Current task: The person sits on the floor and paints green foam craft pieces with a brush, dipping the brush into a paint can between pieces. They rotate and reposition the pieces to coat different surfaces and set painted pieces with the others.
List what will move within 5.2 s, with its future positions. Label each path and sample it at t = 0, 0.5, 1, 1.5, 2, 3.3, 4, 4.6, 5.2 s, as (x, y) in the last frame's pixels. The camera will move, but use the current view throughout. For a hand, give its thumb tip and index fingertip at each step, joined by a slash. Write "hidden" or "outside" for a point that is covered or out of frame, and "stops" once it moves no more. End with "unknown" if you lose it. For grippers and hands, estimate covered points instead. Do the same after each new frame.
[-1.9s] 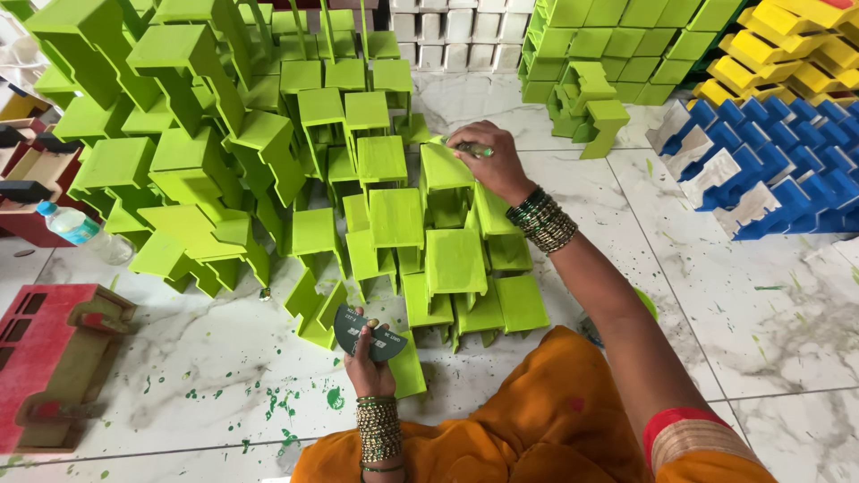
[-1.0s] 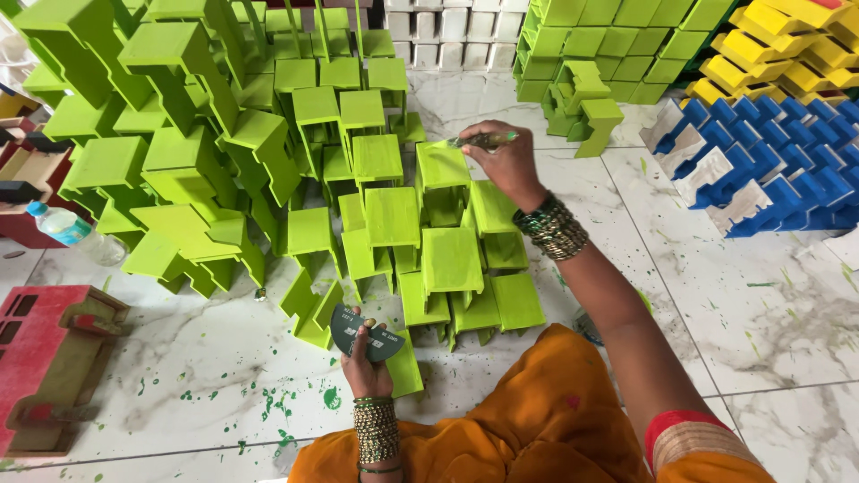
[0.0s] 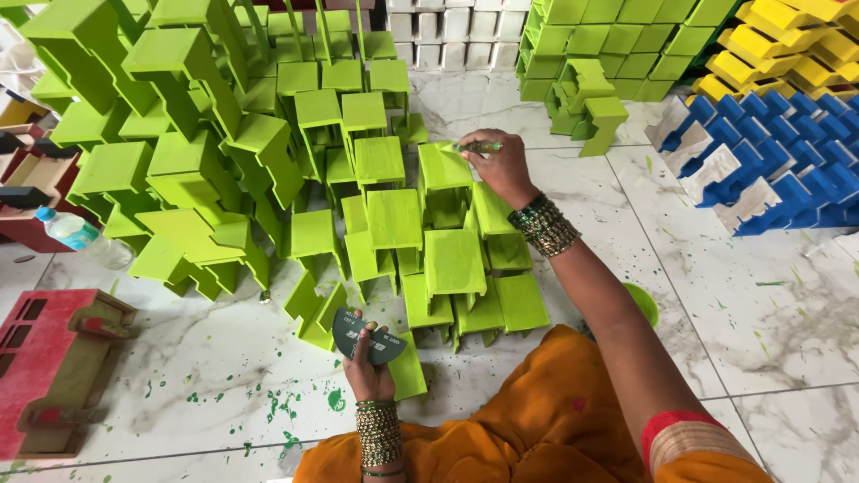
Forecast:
paintbrush: (472, 148) (492, 141) (486, 163) (482, 152) (526, 188) (643, 236) (642, 307) (645, 307) (661, 309)
dark green half-disc with white lettering: (366, 338) (368, 339) (368, 339) (364, 339) (365, 340) (363, 344) (333, 349) stops
left hand: (364, 334)/(356, 315) (365, 333)/(356, 315) (366, 333)/(357, 316) (362, 333)/(354, 316) (365, 334)/(355, 317) (362, 337)/(353, 319) (331, 343)/(325, 321) stops
right hand: (461, 153)/(460, 143) (478, 150)/(479, 138) (474, 174)/(475, 163) (471, 159)/(470, 147) (512, 196)/(512, 181) (625, 238)/(636, 221) (630, 300)/(634, 297) (631, 299)/(635, 295) (649, 305)/(656, 297)

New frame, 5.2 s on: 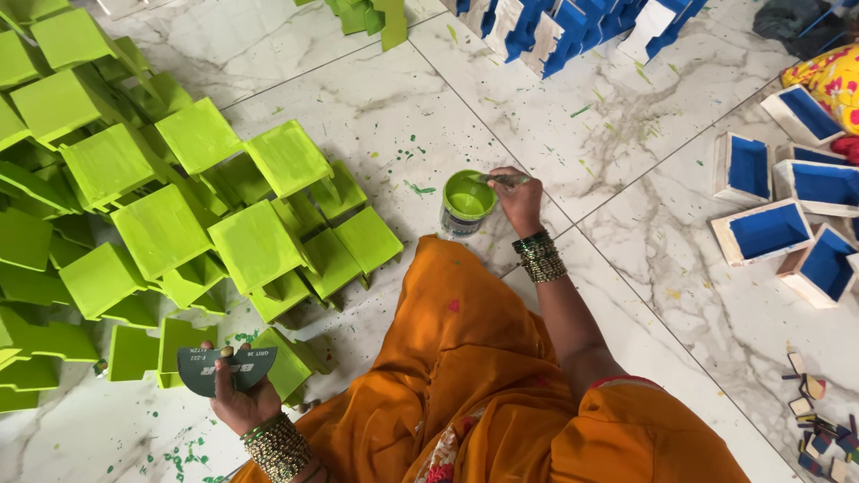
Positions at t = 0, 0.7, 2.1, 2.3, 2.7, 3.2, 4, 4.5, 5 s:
paintbrush: (499, 178) (470, 133) (254, 134) (286, 150) (259, 112) (278, 124) (299, 102) (252, 99) (256, 104)
dark green half-disc with white lettering: (225, 369) (243, 357) (259, 344) stops
left hand: (218, 366)/(203, 348) (237, 352)/(219, 336) (252, 339)/(236, 324) stops
right hand: (490, 179)/(492, 170) (461, 142)/(466, 125) (246, 144)/(237, 128) (279, 161)/(270, 145) (251, 122)/(240, 104) (268, 137)/(258, 119) (292, 113)/(288, 100) (239, 111)/(233, 96) (236, 119)/(226, 101)

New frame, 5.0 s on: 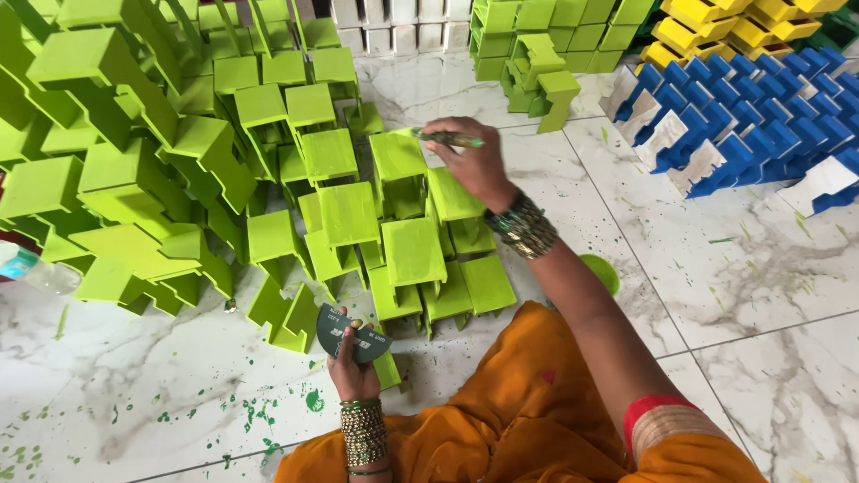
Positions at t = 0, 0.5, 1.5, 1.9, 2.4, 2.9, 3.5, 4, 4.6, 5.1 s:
paintbrush: (446, 138) (442, 166) (416, 156) (431, 185) (484, 226) (615, 267) (575, 293) (569, 302) (533, 284) (520, 288)
dark green half-disc with white lettering: (350, 335) (353, 335) (351, 335) (353, 333) (352, 335) (352, 339) (372, 346) (412, 357) (420, 360) (423, 358)
left hand: (347, 330)/(335, 313) (349, 330)/(337, 314) (349, 328)/(337, 311) (352, 330)/(340, 311) (352, 327)/(340, 309) (352, 332)/(339, 317) (376, 339)/(368, 322) (418, 355)/(415, 339) (428, 353)/(426, 341) (432, 352)/(430, 339)
right hand: (424, 145)/(425, 129) (433, 178)/(435, 166) (398, 163)/(397, 150) (421, 198)/(421, 186) (469, 230)/(473, 213) (598, 264)/(609, 253) (562, 300)/(569, 285) (560, 313)/(567, 299) (527, 292)/(532, 278) (516, 299)/(520, 288)

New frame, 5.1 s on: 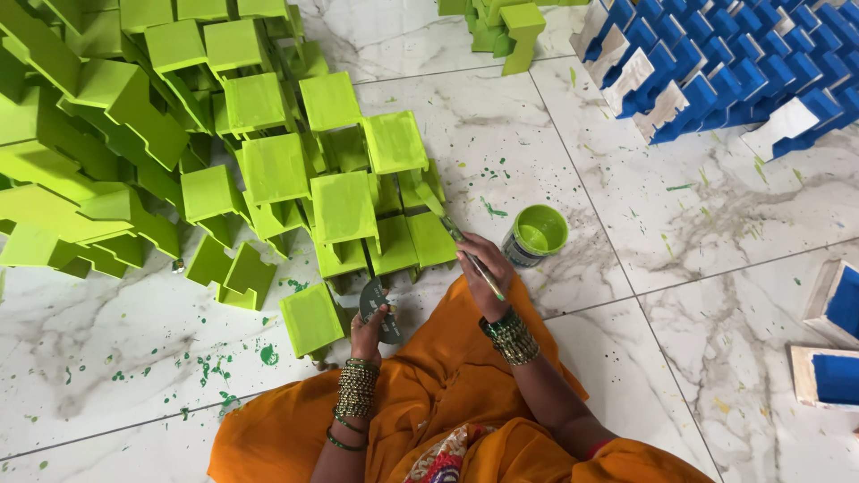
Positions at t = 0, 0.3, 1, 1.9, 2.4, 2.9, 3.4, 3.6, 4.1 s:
paintbrush: (462, 241) (464, 232) (462, 245) (436, 240) (449, 242) (503, 226) (505, 223) (497, 231) (502, 231)
left hand: (385, 304)/(385, 292) (388, 304)/(388, 292) (387, 304)/(388, 293) (394, 305)/(395, 292) (393, 306)/(394, 293) (393, 307)/(393, 295) (392, 304)/(390, 290) (393, 309)/(392, 297) (396, 318)/(393, 296)
right hand: (458, 252)/(461, 242) (457, 238)/(460, 227) (456, 247)/(457, 236) (431, 244)/(430, 234) (447, 248)/(447, 239) (502, 229)/(505, 220) (505, 227)/(510, 217) (501, 234)/(505, 226) (504, 238)/(509, 226)

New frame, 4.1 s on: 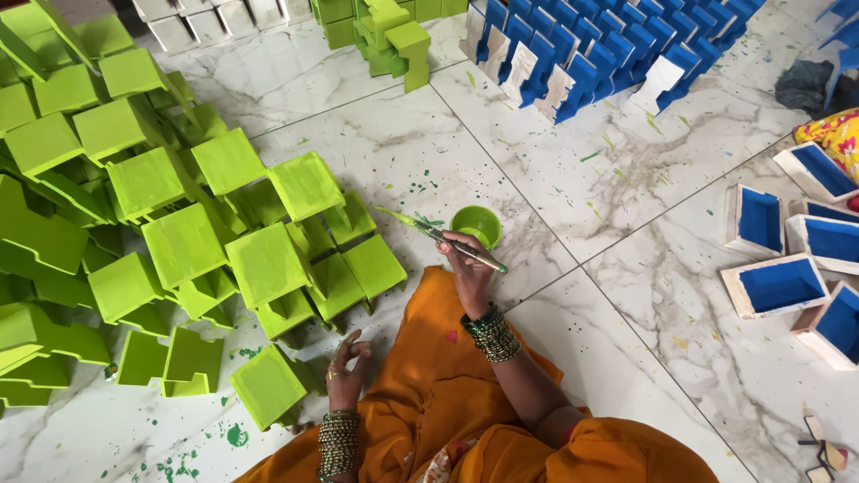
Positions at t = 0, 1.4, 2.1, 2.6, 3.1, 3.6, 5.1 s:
paintbrush: (443, 239) (347, 229) (353, 195) (373, 240) (390, 231) (390, 251) (391, 286)
left hand: (368, 351)/(358, 330) (371, 340)/(350, 316) (374, 341)/(355, 317) (376, 341)/(358, 316) (374, 342)/(355, 318) (374, 343)/(356, 318) (380, 339)/(360, 313)
right hand: (446, 245)/(448, 232) (343, 236)/(338, 223) (349, 201)/(349, 187) (370, 249)/(369, 236) (388, 236)/(387, 224) (391, 256)/(387, 244) (390, 291)/(384, 281)

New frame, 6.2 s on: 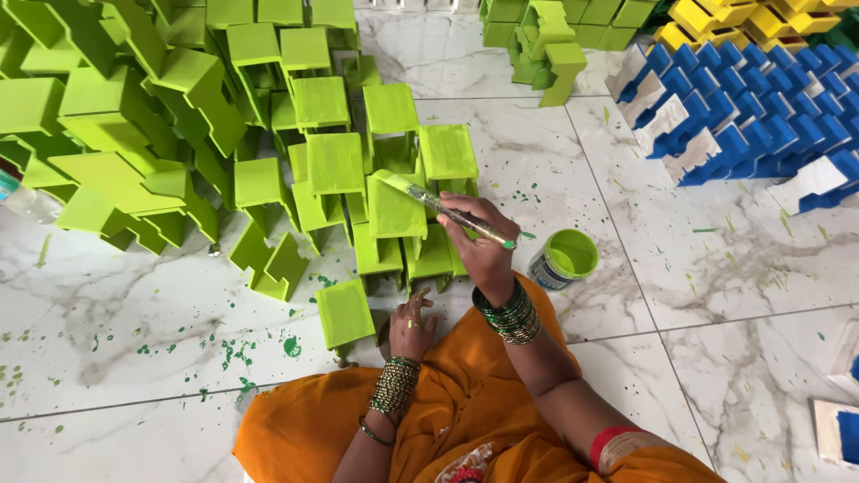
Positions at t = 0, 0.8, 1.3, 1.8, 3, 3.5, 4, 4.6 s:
paintbrush: (446, 208) (462, 245) (488, 259) (503, 277) (465, 256) (524, 280) (532, 269) (473, 250)
right hand: (441, 214)/(446, 198) (457, 248)/(463, 239) (484, 259)/(490, 254) (494, 275)/(500, 269) (476, 278)/(467, 273) (525, 289)/(529, 287) (524, 258)/(539, 259) (470, 254)/(474, 243)

